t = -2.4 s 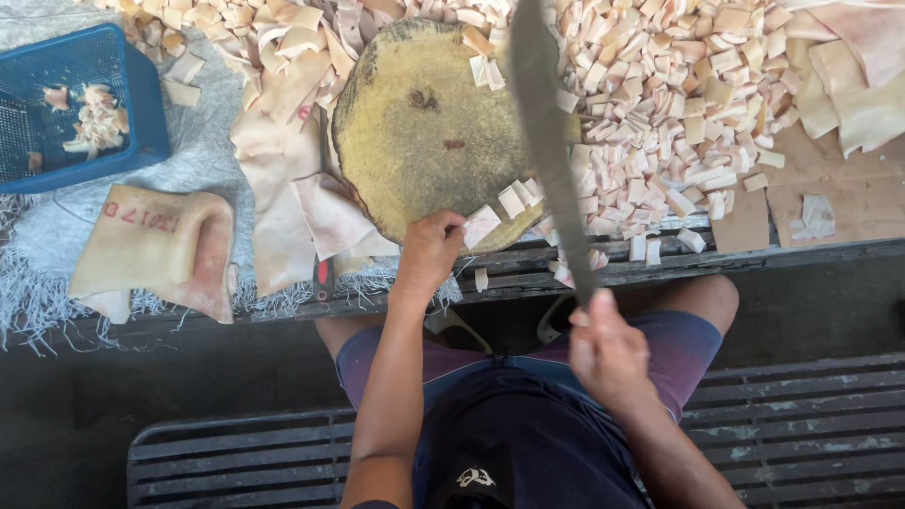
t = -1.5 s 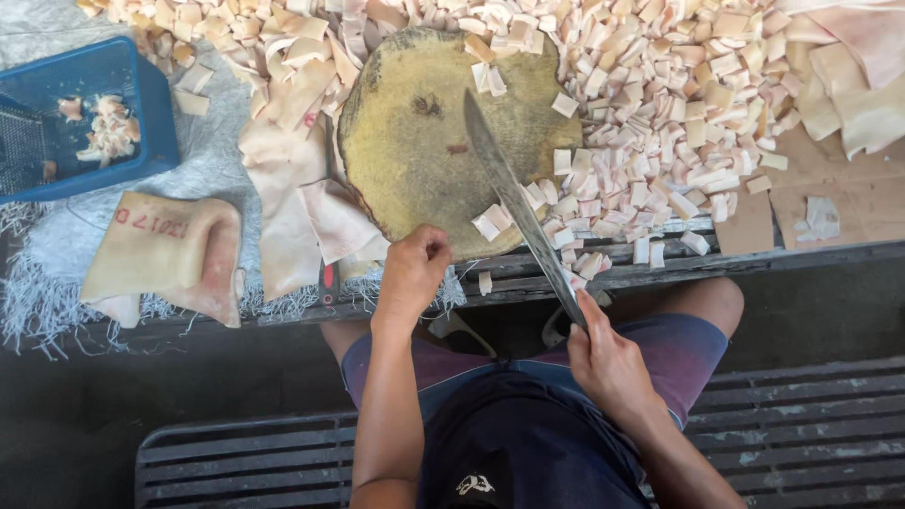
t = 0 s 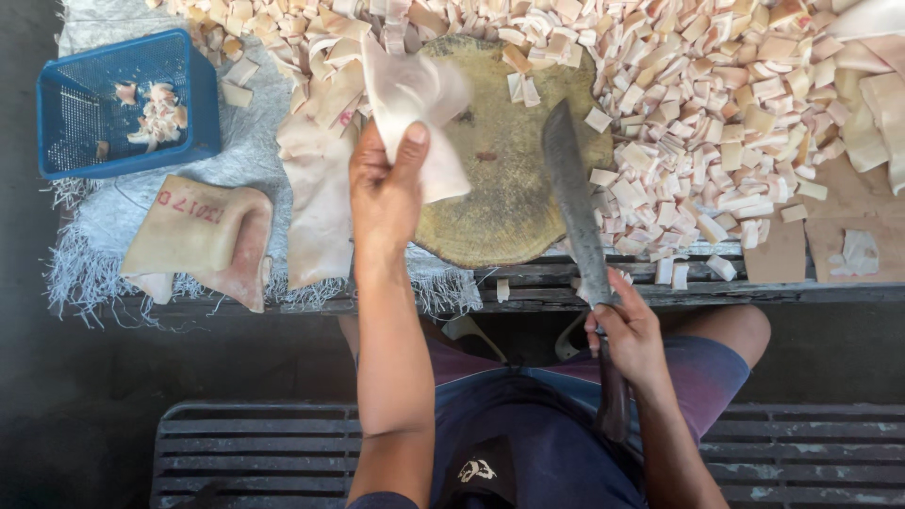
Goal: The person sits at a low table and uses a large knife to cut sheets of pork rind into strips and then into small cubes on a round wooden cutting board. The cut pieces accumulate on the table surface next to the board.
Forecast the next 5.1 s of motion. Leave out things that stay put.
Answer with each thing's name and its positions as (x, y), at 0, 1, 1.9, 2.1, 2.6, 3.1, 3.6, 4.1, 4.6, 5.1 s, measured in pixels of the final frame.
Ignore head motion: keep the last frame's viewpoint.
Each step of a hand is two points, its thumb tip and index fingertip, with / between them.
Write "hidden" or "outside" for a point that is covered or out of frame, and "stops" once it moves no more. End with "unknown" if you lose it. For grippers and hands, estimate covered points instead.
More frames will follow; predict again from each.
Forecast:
large knife: (588, 254) (549, 243) (546, 241) (535, 239) (583, 208) (523, 218) (544, 257) (588, 234) (536, 236) (544, 247)
pale pork rind sheet: (414, 116) (475, 203) (467, 224) (470, 233) (473, 231) (461, 238) (382, 190) (479, 210) (469, 216) (469, 223)
left hand: (421, 131)/(419, 110) (445, 224)/(432, 207) (445, 243)/(444, 239) (448, 257)/(445, 253) (449, 260)/(448, 256) (438, 253)/(440, 245) (376, 182)/(376, 166) (467, 234)/(457, 227) (474, 248)/(451, 234) (467, 249)/(456, 230)
right hand: (599, 308)/(602, 268) (583, 324)/(584, 281) (584, 332)/(585, 287) (572, 326)/(573, 282) (583, 309)/(584, 292) (554, 300)/(553, 251) (584, 344)/(584, 298) (609, 309)/(615, 263) (577, 325)/(579, 280) (585, 351)/(580, 302)

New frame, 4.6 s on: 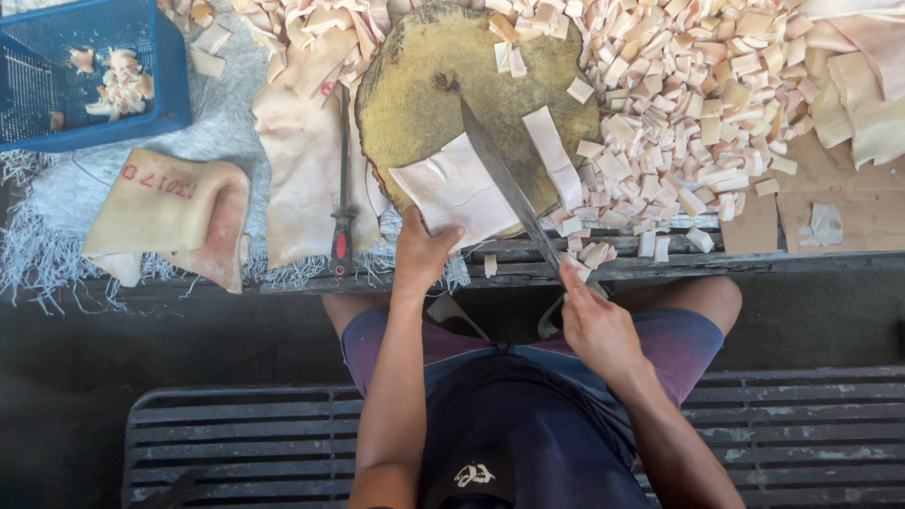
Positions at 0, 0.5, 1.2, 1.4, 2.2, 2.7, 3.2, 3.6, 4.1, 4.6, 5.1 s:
large knife: (523, 212) (530, 224) (512, 202) (660, 149) (583, 187) (521, 205) (534, 221) (551, 214) (555, 151) (529, 212) (555, 195)
pale pork rind sheet: (455, 194) (455, 200) (452, 225) (448, 226) (471, 148) (472, 183) (477, 181) (465, 192) (471, 207) (469, 220) (487, 173)
left hand: (460, 227)/(436, 214) (453, 228)/(441, 209) (457, 256)/(444, 236) (454, 257)/(441, 237) (472, 194)/(457, 170) (482, 227)/(468, 212) (484, 225)/(470, 209) (470, 232)/(464, 213) (485, 248)/(476, 227) (478, 239)/(468, 211) (506, 226)/(484, 202)
right hand: (566, 300)/(567, 255) (573, 326)/(568, 278) (561, 292)/(562, 247) (595, 291)/(607, 266) (603, 265)/(611, 219) (564, 297)/(561, 247) (575, 301)/(578, 258) (584, 302)/(586, 255) (600, 285)/(614, 245) (570, 295)/(570, 248) (587, 295)/(593, 246)

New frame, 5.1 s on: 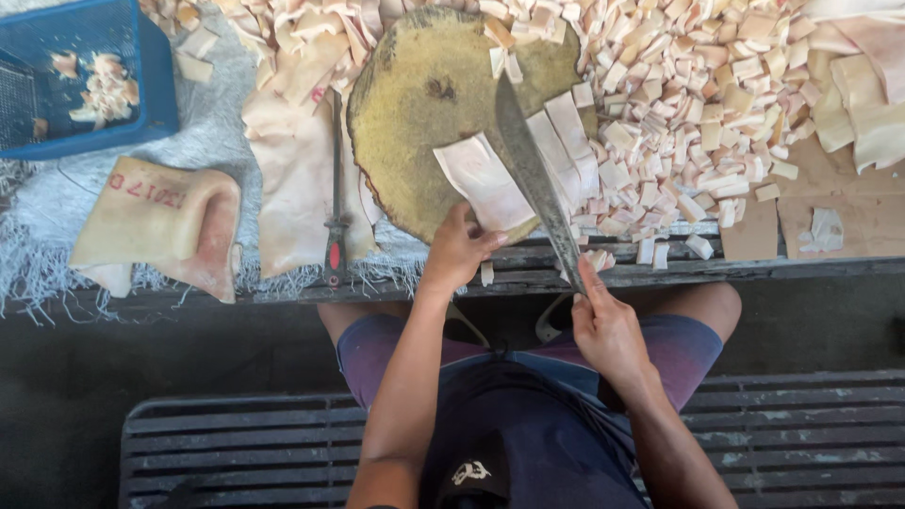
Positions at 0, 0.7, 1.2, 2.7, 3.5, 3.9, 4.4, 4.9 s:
large knife: (549, 205) (527, 199) (529, 222) (537, 204) (503, 187) (514, 213) (529, 220) (546, 224)
pale pork rind sheet: (481, 182) (474, 179) (476, 187) (482, 202) (482, 169) (481, 179) stops
left hand: (500, 236)/(478, 211) (487, 223)/(464, 206) (486, 233)/(472, 216) (488, 245)/(475, 234) (493, 207)/(482, 201) (504, 226)/(492, 225) (491, 238)/(473, 224) (500, 216)/(499, 210)
right hand: (581, 304)/(587, 255) (577, 307)/(580, 261) (570, 321)/(568, 276) (570, 299)/(575, 250) (540, 268)/(539, 223) (553, 303)/(552, 259) (570, 311)/(581, 265) (593, 305)/(589, 260)

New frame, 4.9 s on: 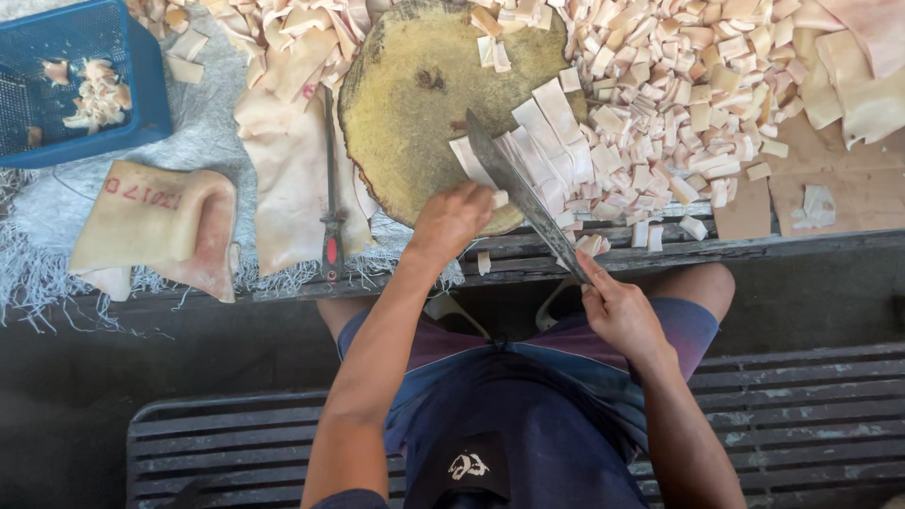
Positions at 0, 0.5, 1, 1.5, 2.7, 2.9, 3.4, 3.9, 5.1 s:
large knife: (536, 212) (512, 211) (500, 189) (563, 210) (625, 191) (619, 180) (564, 210) (555, 211) (597, 194)
pale pork rind sheet: (475, 170) (464, 186) (463, 184) hidden hidden hidden hidden hidden hidden
pork rind strip: hidden hidden hidden hidden hidden hidden (465, 171) (474, 187) (534, 186)
left hand: (490, 206)/(489, 200) (486, 229)/(480, 220) (475, 237)/(468, 227) (509, 197)/(505, 166) (517, 182)/(577, 111) (518, 183)/(529, 149) (412, 142)/(386, 93) (462, 202)/(450, 183) (524, 201)/(522, 161)
right hand: (586, 293)/(580, 247) (556, 297)/(556, 254) (548, 290)/(542, 242) (575, 281)/(587, 237) (616, 251)/(642, 217) (608, 246)/(633, 210) (568, 265)/(580, 224) (564, 266)/(568, 228) (607, 269)/(626, 222)

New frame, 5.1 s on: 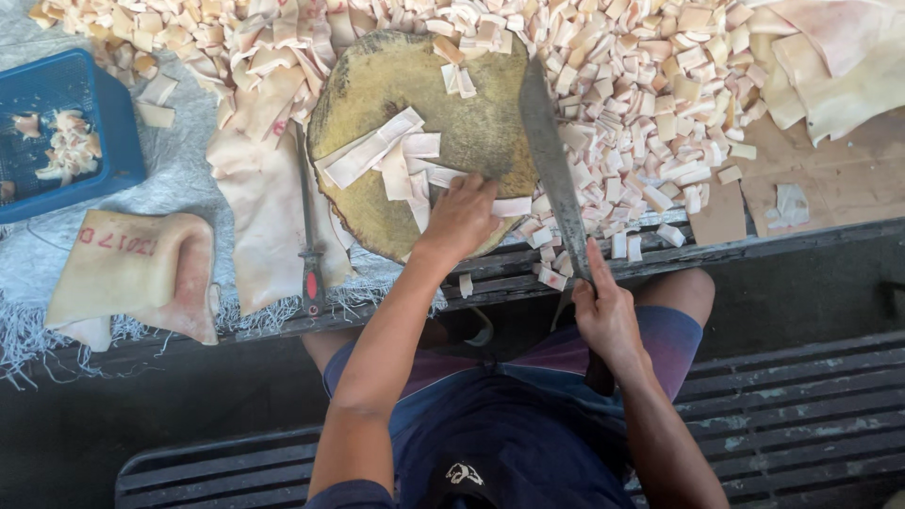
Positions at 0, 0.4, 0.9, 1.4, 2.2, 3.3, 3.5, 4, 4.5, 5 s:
large knife: (566, 212) (640, 154) (588, 171) (552, 196) (600, 158) (590, 191) (587, 204) (596, 174) (553, 193) (544, 195)
pork rind strip: (420, 205) (420, 205) (420, 205) (420, 205) (420, 205) (407, 195) (413, 135) (519, 192) (506, 195) (504, 195)
left hand: (497, 223)/(492, 184) (500, 216)/(489, 189) (466, 228)/(464, 215) (478, 218)/(477, 207) (497, 216)/(487, 201) (401, 189)/(408, 176) (413, 161)/(415, 136) (477, 228)/(491, 200) (484, 224)/(487, 197) (484, 224)/(480, 189)
right hand: (581, 284)/(596, 237) (619, 294)/(658, 252) (607, 291)/(626, 246) (584, 297)/(589, 249) (616, 298)/(640, 259) (610, 275)/(620, 233) (605, 280)/(616, 237) (614, 288)/(635, 247) (592, 289)/(595, 245) (585, 292)/(585, 245)

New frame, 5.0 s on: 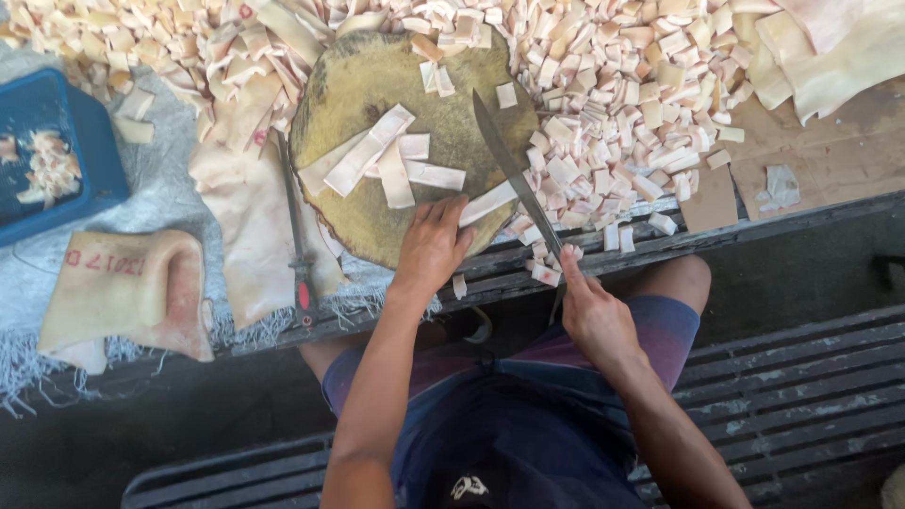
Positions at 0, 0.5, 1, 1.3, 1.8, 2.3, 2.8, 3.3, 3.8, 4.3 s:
large knife: (527, 201) (549, 172) (593, 155) (534, 203) (533, 225) (560, 203) (574, 158) (552, 212) (597, 186) (567, 155)
pork rind strip: (486, 204) (507, 202) (501, 198) (493, 201) hidden hidden hidden hidden hidden hidden
pork rind strip: (433, 174) (433, 174) (433, 174) (439, 175) (424, 181) (484, 197) (479, 209) (481, 219) (489, 212) (471, 218)
left hand: (469, 233)/(463, 199) (483, 225)/(477, 193) (494, 216)/(482, 181) (456, 213)/(447, 171) (423, 191)/(413, 191) (475, 204)/(468, 191) (468, 245)/(458, 210) (453, 246)/(449, 228) (474, 235)/(468, 206) (445, 253)/(437, 227)
right hand: (574, 295)/(571, 249) (582, 299)/(590, 255) (600, 294)/(621, 258) (574, 300)/(576, 255) (578, 312)/(582, 265) (587, 281)/(593, 237) (593, 289)/(615, 255) (587, 299)/(589, 252) (621, 276)/(630, 231) (584, 293)/(604, 258)

